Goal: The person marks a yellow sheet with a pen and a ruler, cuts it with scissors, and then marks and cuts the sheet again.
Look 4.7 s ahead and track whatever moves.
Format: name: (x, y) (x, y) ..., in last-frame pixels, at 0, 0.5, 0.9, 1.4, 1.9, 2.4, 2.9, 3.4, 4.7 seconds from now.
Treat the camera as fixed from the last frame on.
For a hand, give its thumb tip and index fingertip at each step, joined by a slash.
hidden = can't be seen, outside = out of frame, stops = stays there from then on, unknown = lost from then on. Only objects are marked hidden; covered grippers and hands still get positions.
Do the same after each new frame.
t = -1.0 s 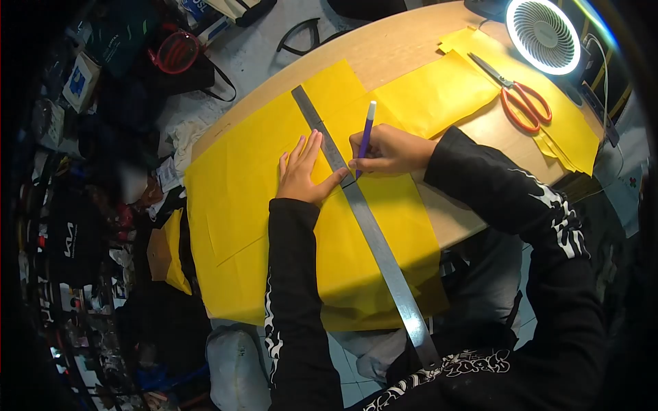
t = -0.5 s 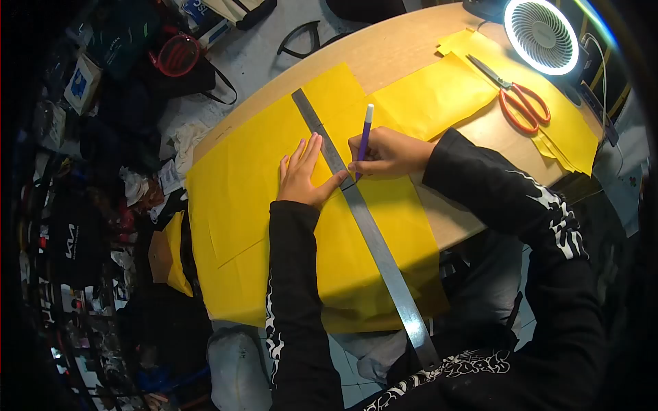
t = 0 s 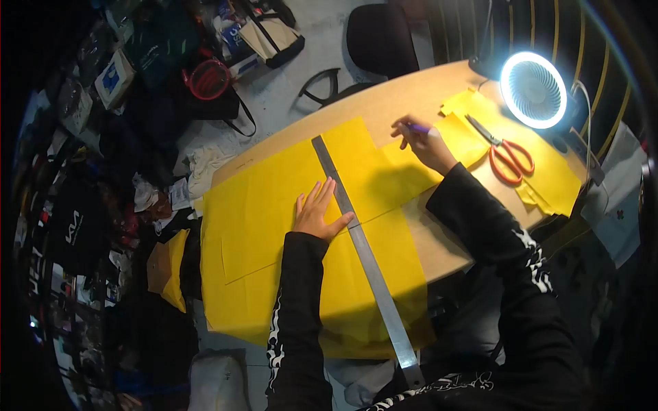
long steel ruler: (360, 241) (363, 245) (363, 243) (384, 137) (354, 128) (338, 136) stops
purple pen: (417, 128) (410, 165) (413, 165) (470, 111) (495, 102) (476, 105) (445, 110) (415, 124) (398, 115)
red-handled scissors: (501, 149) (501, 149) (501, 149) (501, 149) (501, 149) (501, 149) (501, 149) (501, 149) (516, 166)
left hand: (350, 217)/(331, 182) (401, 355)/(403, 319) (404, 327)/(420, 314) (405, 142)/(418, 126) (403, 109)/(401, 106) (401, 136)/(390, 118) (337, 242)/(313, 212) (336, 241)/(312, 213) (328, 232)/(321, 216)
right hand: (396, 131)/(395, 130) (398, 164)/(398, 151) (400, 163)/(399, 151) (460, 101)/(464, 97) (482, 92)/(485, 87) (463, 95)/(466, 86) (450, 131)/(455, 111) (427, 129)/(419, 116) (526, 189)/(535, 185)

